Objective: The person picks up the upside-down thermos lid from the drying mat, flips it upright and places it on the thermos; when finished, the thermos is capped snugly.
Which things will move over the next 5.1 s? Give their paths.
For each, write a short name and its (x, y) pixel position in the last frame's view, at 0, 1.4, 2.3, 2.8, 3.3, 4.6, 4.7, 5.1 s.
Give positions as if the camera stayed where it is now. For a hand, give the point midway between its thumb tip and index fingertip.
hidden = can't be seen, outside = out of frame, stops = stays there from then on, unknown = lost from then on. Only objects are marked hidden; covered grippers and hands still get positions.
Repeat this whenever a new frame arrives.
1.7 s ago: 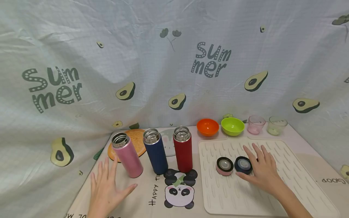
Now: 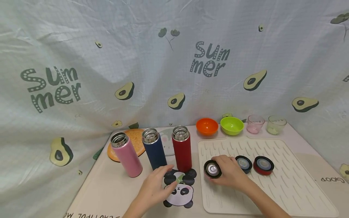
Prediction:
pink thermos lid with steel top: (213, 170) (187, 171) (189, 175) (168, 162) (126, 146) (116, 137) stops
left hand: (174, 173) (185, 172) (184, 178) (124, 157) (111, 149) (116, 144) stops
right hand: (209, 169) (185, 174) (182, 174) (161, 161) (121, 147) (111, 136) stops

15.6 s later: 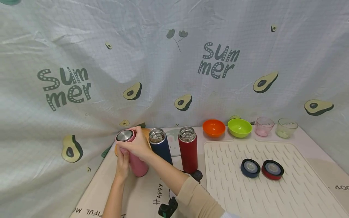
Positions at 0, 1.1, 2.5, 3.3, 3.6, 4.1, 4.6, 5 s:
navy blue thermos lid: (250, 168) (250, 168) (249, 167) (214, 174) (202, 182) (195, 176) (198, 181) (195, 179)
left hand: (121, 143) (121, 154) (200, 186) (198, 180) (197, 178) (194, 173) (194, 179) (189, 173)
right hand: (121, 136) (122, 142) (243, 163) (207, 173) (194, 181) (193, 176) (193, 178) (189, 178)

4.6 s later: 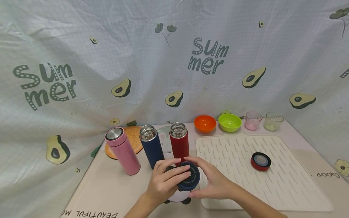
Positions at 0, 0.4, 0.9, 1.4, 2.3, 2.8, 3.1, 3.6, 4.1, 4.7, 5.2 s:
navy blue thermos lid: (189, 177) (186, 175) (172, 152) (148, 132) stops
left hand: (186, 175) (180, 169) (144, 144) (144, 140) stops
right hand: (184, 174) (181, 174) (167, 151) (144, 130) (142, 129) stops

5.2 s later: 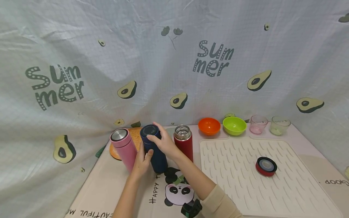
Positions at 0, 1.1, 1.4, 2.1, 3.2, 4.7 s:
left hand: (148, 141) (148, 142) (148, 141) (147, 142) (148, 142) (143, 148)
right hand: (148, 129) (147, 130) (147, 129) (147, 131) (146, 131) (153, 144)

